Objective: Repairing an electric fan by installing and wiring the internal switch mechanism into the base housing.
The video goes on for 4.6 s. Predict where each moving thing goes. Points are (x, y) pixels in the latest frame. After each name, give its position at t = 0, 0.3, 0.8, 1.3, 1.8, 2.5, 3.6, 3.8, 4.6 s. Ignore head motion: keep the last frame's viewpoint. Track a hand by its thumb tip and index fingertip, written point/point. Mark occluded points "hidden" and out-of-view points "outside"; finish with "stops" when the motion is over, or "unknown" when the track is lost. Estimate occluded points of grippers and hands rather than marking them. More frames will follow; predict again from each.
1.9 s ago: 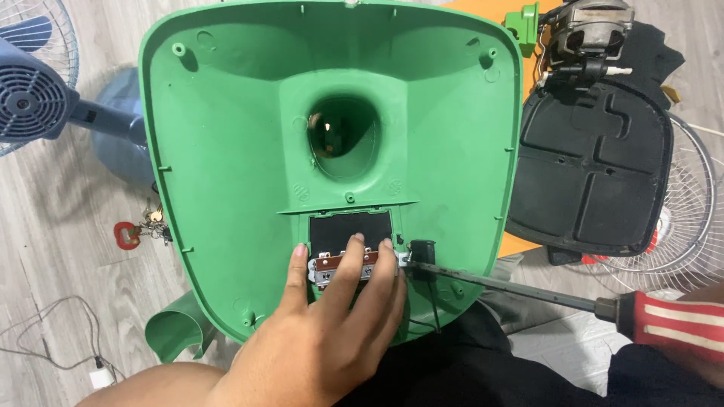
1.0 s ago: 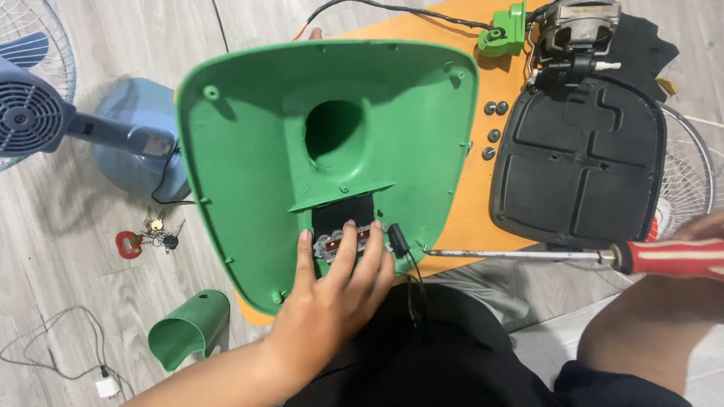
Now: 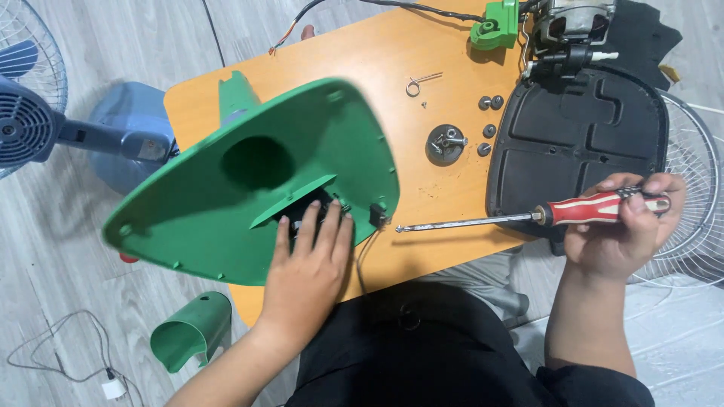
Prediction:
green fan base housing: (266, 184) (251, 186) (250, 183) (250, 183) (250, 183) (250, 183) (250, 183) (250, 183) (274, 178)
red and white screwdriver: (541, 215) (523, 219) (492, 226) (492, 231) (496, 235) (495, 244) (457, 247) (508, 220) (432, 203)
left hand: (342, 249)/(340, 211) (315, 263)/(320, 216) (365, 280)/(347, 240) (351, 266)/(347, 256) (345, 268)/(344, 259) (342, 269)/(340, 256) (315, 252)/(303, 228) (292, 251)/(292, 228) (300, 256)/(206, 254)
right hand: (633, 201)/(655, 188) (610, 200)/(629, 189) (579, 205)/(592, 193) (578, 208)/(591, 198) (583, 218)/(598, 205) (581, 234)/(602, 218) (535, 268)/(548, 252) (574, 262)/(588, 254) (442, 246)/(446, 248)

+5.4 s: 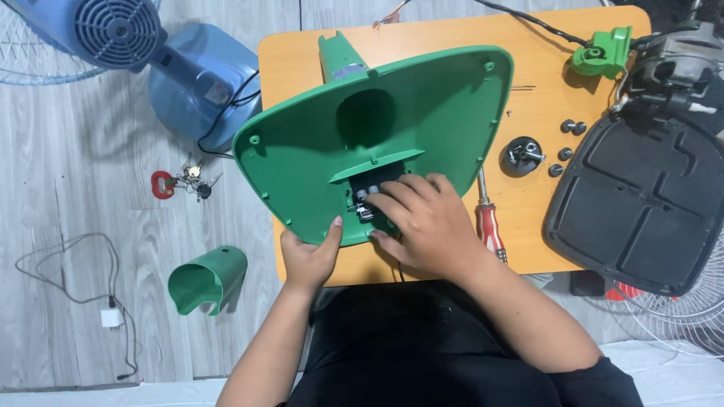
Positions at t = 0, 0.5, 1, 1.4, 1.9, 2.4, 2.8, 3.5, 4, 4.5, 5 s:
green fan base housing: (371, 144) (387, 150) (384, 158) (392, 155) (386, 145) (372, 142) (377, 142) (388, 145) (344, 129) (366, 134) (367, 137)
metal push-button switch mechanism: (373, 203) (376, 207) (375, 210) (375, 224) (367, 221) (361, 222) (362, 220) (365, 221) (351, 216) (363, 218) (362, 220)
left hand: (339, 227)/(324, 208) (339, 238)/(339, 210) (336, 243)/(336, 218) (332, 256)/(329, 232) (364, 260)/(343, 222) (355, 240)/(322, 210) (350, 238)/(321, 211) (346, 238)/(336, 209) (321, 231)/(318, 210) (334, 232)/(324, 206) (334, 234)/(327, 208)
right hand: (374, 230)/(369, 194) (382, 212)/(373, 200) (380, 218)/(364, 207) (384, 232)/(369, 222) (374, 230)/(360, 216) (363, 236)/(347, 218) (359, 237)/(352, 214) (373, 236)/(371, 208) (421, 250)/(429, 224) (420, 221)/(417, 200) (410, 209)/(412, 203)

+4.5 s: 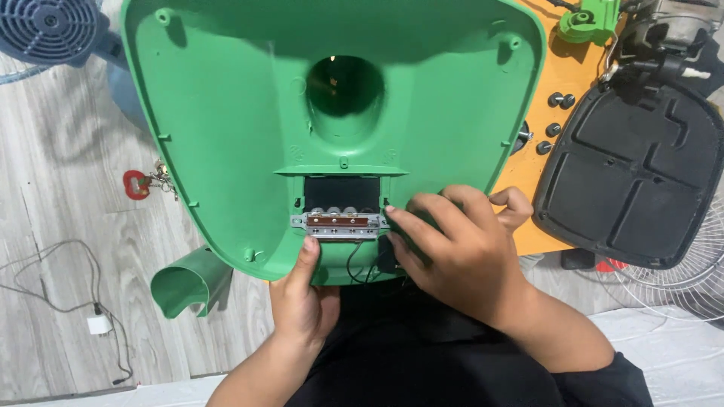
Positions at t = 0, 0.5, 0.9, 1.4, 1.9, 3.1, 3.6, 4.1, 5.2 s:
green fan base housing: (337, 133) (337, 139) (336, 138) (351, 132) (342, 131) (343, 139) (347, 142) stops
metal push-button switch mechanism: (342, 225) (340, 228) (339, 224) (357, 216) (353, 215) (352, 223) (352, 224) (349, 226) (347, 229)
black capacitor with wires: (387, 257) (387, 257) (387, 257) (399, 238) (407, 232) hidden (423, 231) (402, 227) (426, 256)
left hand: (310, 245)/(300, 214) (308, 249)/(302, 216) (307, 246)/(299, 216) (332, 239)/(322, 206) (325, 240)/(314, 207) (323, 246)/(309, 214) (325, 246)/(309, 216) (320, 249)/(310, 222) (316, 251)/(306, 223)
right hand: (399, 231)/(393, 210) (387, 219)/(388, 213) (400, 244)/(409, 240) (401, 254)/(419, 221) (418, 237)/(415, 238) (414, 264)/(409, 244) (442, 246)/(418, 223) (412, 245)/(406, 241) (433, 257)/(424, 252)

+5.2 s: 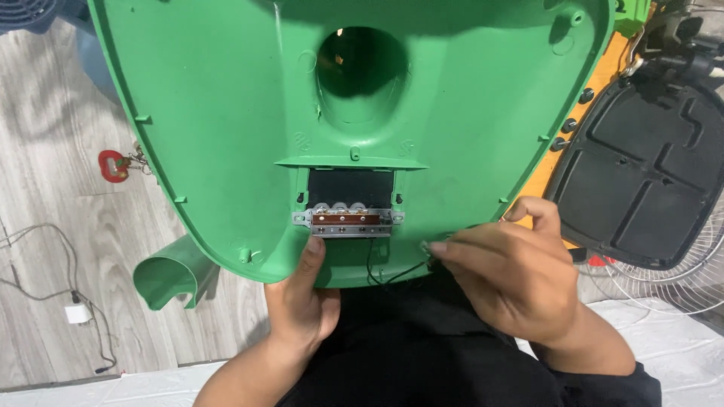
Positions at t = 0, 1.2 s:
green fan base housing: (351, 130) (364, 136)
black capacitor with wires: (437, 256) (419, 230)
left hand: (315, 244)/(304, 214) (325, 249)/(318, 229)
right hand: (443, 256)/(435, 252) (437, 228)/(423, 216)

